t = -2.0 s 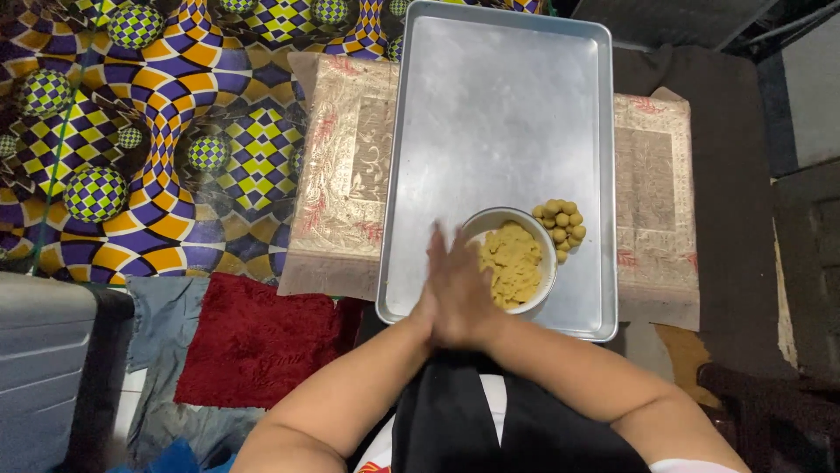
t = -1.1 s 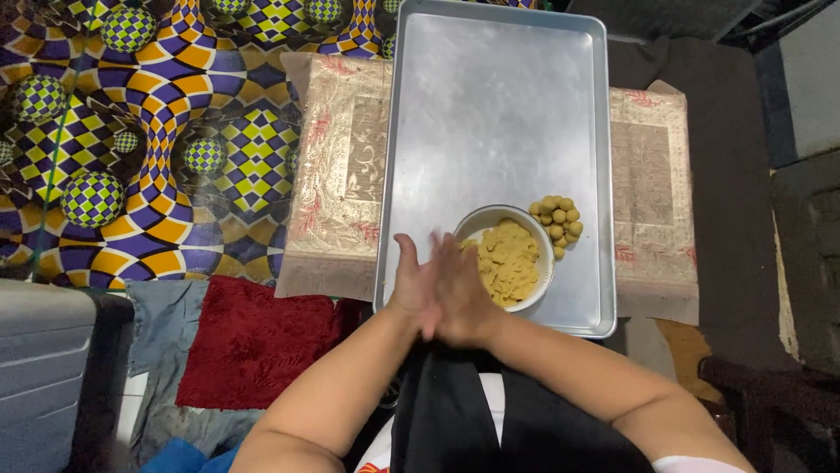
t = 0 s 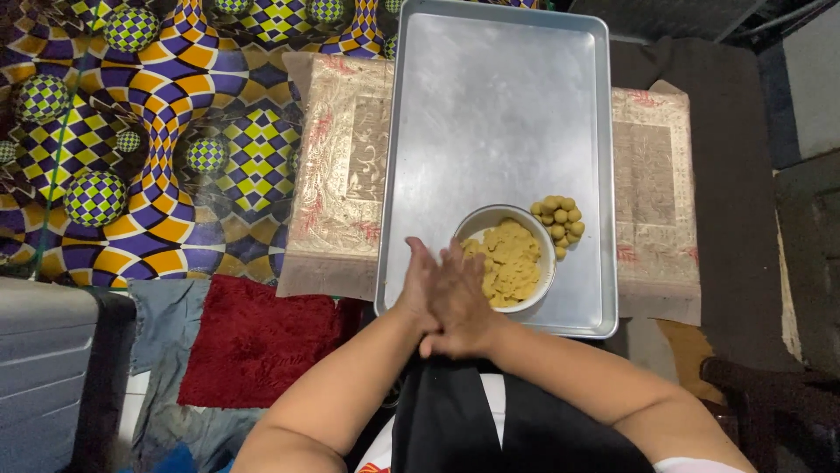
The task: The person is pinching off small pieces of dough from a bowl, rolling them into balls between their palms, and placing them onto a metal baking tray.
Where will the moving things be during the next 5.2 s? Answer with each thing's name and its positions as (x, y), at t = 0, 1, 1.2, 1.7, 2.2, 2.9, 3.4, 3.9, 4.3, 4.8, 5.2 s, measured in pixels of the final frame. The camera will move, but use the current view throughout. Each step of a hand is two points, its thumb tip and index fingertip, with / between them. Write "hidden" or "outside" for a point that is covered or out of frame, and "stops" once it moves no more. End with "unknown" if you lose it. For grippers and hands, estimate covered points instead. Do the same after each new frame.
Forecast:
left hand: (397, 236)/(453, 239) (404, 226)/(471, 225) (406, 239)/(473, 240) (400, 237)/(469, 237) (392, 232)/(460, 229) (420, 234)/(466, 230) (392, 251)/(458, 222) (403, 227)/(472, 232) (400, 234)/(465, 230) (400, 237)/(467, 229) (397, 233)/(461, 227)
right hand: (419, 352)/(425, 263) (446, 299)/(457, 229) (423, 353)/(429, 257) (424, 354)/(425, 267) (436, 330)/(441, 256) (427, 318)/(429, 249) (417, 347)/(422, 265) (429, 327)/(444, 247) (418, 333)/(432, 248) (439, 307)/(457, 233) (432, 309)/(453, 240)

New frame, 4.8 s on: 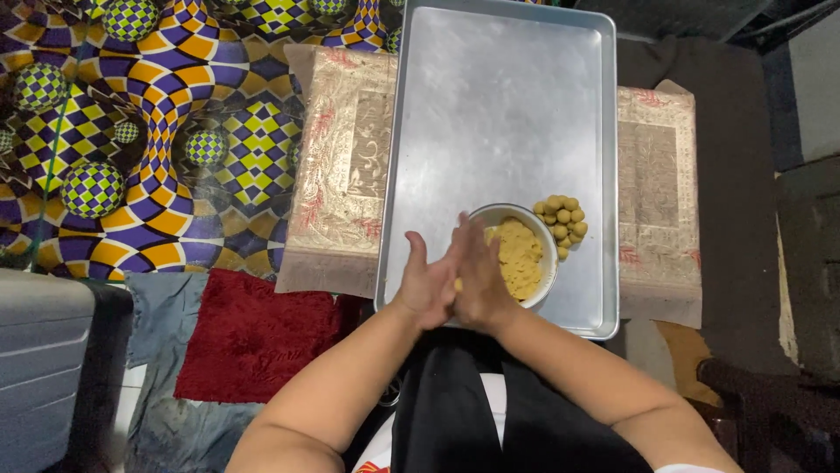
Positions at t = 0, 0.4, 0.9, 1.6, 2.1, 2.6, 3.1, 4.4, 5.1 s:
small yellow dough ball: (458, 284) (454, 287) (464, 276) (458, 279) (454, 282) hidden hidden (523, 248) (537, 188)
left hand: (402, 233)/(470, 226) (398, 229)/(463, 224) (407, 223)/(481, 222) (409, 231)/(469, 235) (405, 229)/(479, 234) (407, 217)/(479, 220) (416, 225)/(479, 222) (431, 224)/(460, 235) (448, 234)/(455, 239)
right hand: (440, 304)/(459, 230) (433, 306)/(455, 236) (445, 284)/(469, 219) (423, 347)/(423, 264) (443, 283)/(450, 224) (446, 267)/(468, 212) (439, 285)/(466, 215) (502, 235)/(499, 223) (472, 276)/(480, 248)

